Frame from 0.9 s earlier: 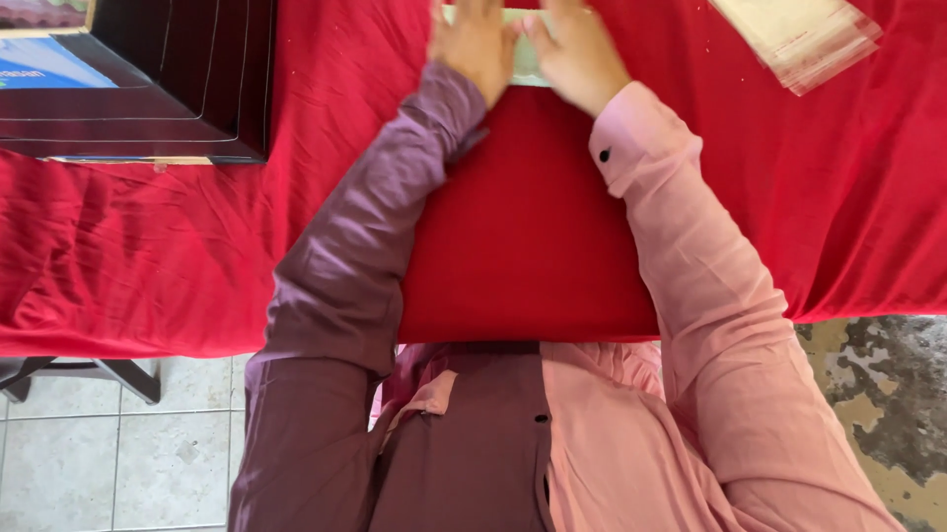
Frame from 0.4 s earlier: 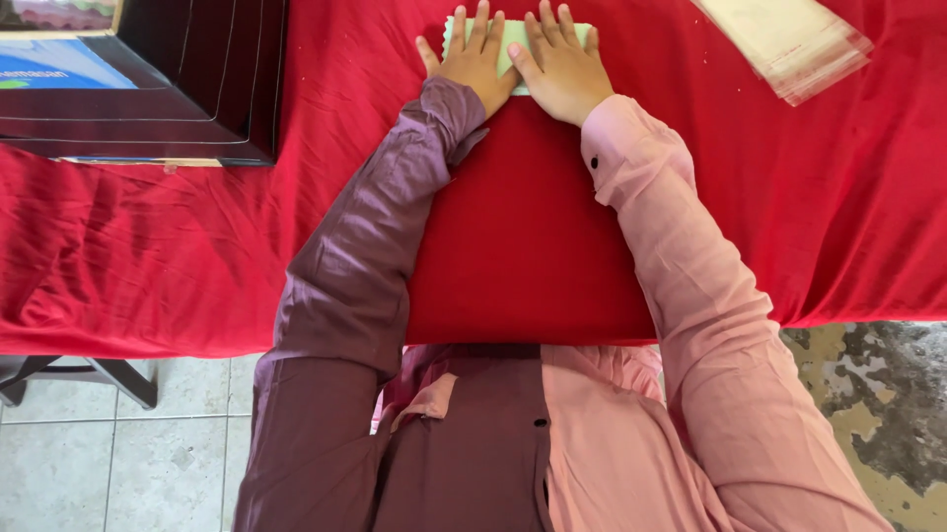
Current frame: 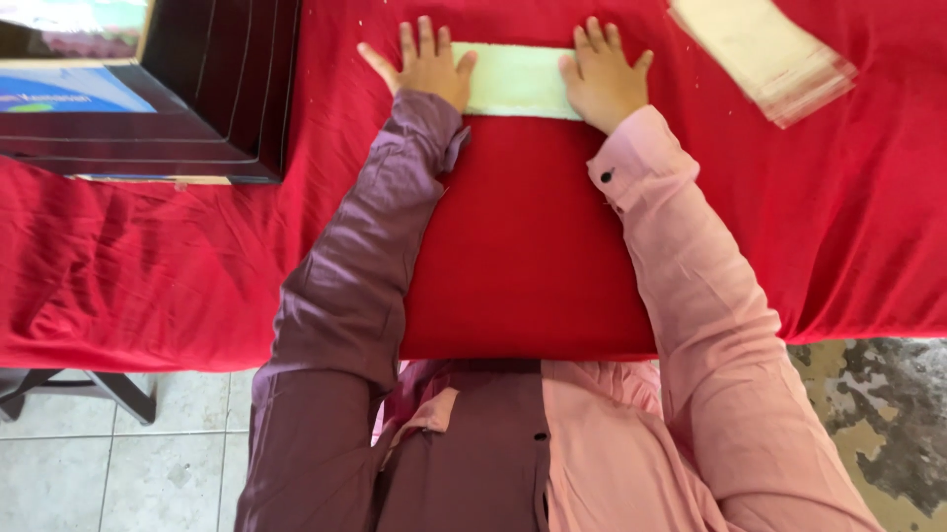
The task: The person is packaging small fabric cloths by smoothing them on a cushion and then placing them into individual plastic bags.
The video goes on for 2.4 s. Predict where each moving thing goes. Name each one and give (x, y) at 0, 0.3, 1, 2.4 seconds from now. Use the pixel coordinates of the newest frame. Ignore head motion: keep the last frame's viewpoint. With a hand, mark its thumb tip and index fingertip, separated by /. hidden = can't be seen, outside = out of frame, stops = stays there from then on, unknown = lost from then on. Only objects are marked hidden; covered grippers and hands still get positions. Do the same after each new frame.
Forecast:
pale green fabric cloth: (516, 80) (520, 80) (514, 66) (505, 53)
left hand: (470, 51)/(442, 27) (478, 59)/(429, 43) (476, 55)/(444, 30) (488, 35)/(475, 5)
right hand: (566, 53)/(580, 27) (562, 69)/(591, 70) (531, 45)/outside (505, 64)/(497, 75)

